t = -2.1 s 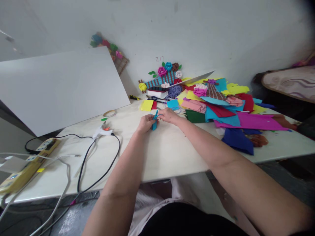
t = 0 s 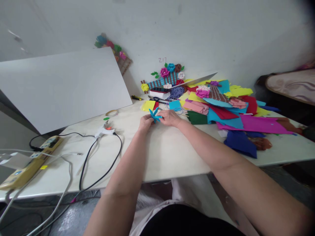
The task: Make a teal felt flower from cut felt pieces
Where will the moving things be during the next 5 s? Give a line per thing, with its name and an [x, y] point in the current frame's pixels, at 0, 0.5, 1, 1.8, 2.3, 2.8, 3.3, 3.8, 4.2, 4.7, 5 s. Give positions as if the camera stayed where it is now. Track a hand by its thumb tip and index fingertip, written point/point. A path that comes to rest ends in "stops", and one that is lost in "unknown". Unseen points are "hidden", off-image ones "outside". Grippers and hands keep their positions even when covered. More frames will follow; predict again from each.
teal felt flower: [154, 116] [156, 116] [157, 116] [157, 118] [157, 115] [156, 114] [154, 115] [155, 113] [157, 113] [159, 112] [160, 111]
left hand: [155, 119]/[156, 117] [156, 121]/[158, 117] [158, 121]/[159, 117] [157, 123]/[161, 117] [155, 118]/[158, 116] [156, 119]/[158, 116] [155, 119]/[156, 117] [157, 121]/[158, 116] [160, 122]/[162, 116] stops
right hand: [160, 118]/[156, 116] [159, 118]/[156, 117] [158, 118]/[157, 117] [159, 117]/[157, 117] [158, 115]/[158, 114] [157, 111]/[161, 116] [157, 111]/[160, 117] [158, 118]/[157, 116] [160, 115]/[161, 116] [161, 116]/[162, 116] [162, 115]/[163, 115]

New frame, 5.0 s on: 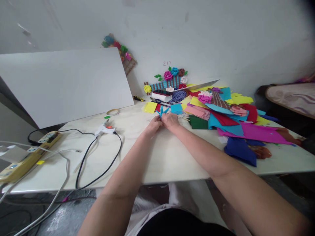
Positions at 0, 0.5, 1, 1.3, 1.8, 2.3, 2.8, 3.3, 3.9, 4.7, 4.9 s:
left hand: [162, 126]/[165, 119] [163, 125]/[166, 119] [158, 120]/[162, 118] [157, 119]/[161, 118] [158, 120]/[161, 121] [154, 115]/[150, 111] [154, 111]/[155, 116] [153, 117]/[155, 117] [156, 117]/[157, 116] [155, 120]/[155, 111] [156, 121]/[154, 110]
right hand: [163, 118]/[164, 117] [164, 116]/[164, 118] [162, 118]/[162, 119] [161, 118]/[162, 119] [161, 118]/[161, 120] [160, 116]/[160, 117] [160, 116]/[158, 116] [162, 116]/[157, 116] [164, 115]/[158, 112] [161, 117]/[162, 114] [160, 117]/[160, 116]

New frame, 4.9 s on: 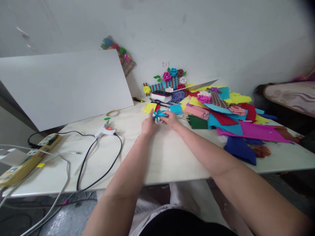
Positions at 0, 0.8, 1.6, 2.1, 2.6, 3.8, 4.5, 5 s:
left hand: [156, 121]/[154, 110] [156, 117]/[155, 118] [156, 117]/[155, 118] [156, 118]/[156, 118] [157, 119]/[156, 119] stops

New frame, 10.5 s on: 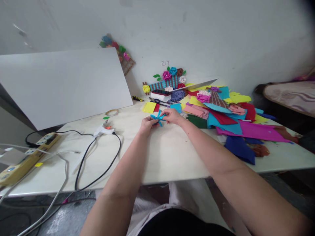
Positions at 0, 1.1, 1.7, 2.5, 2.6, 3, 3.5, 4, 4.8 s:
left hand: [159, 120]/[156, 120] [160, 119]/[156, 119] [159, 119]/[155, 116] [156, 112]/[155, 116] [157, 114]/[156, 116] [154, 117]/[155, 119] stops
right hand: [160, 119]/[160, 117] [161, 117]/[159, 116] [161, 116]/[158, 117] [159, 118]/[157, 119] [159, 118]/[157, 119] [159, 119]/[158, 121] [159, 120]/[158, 122] [159, 120]/[158, 122] [157, 120]/[153, 119]

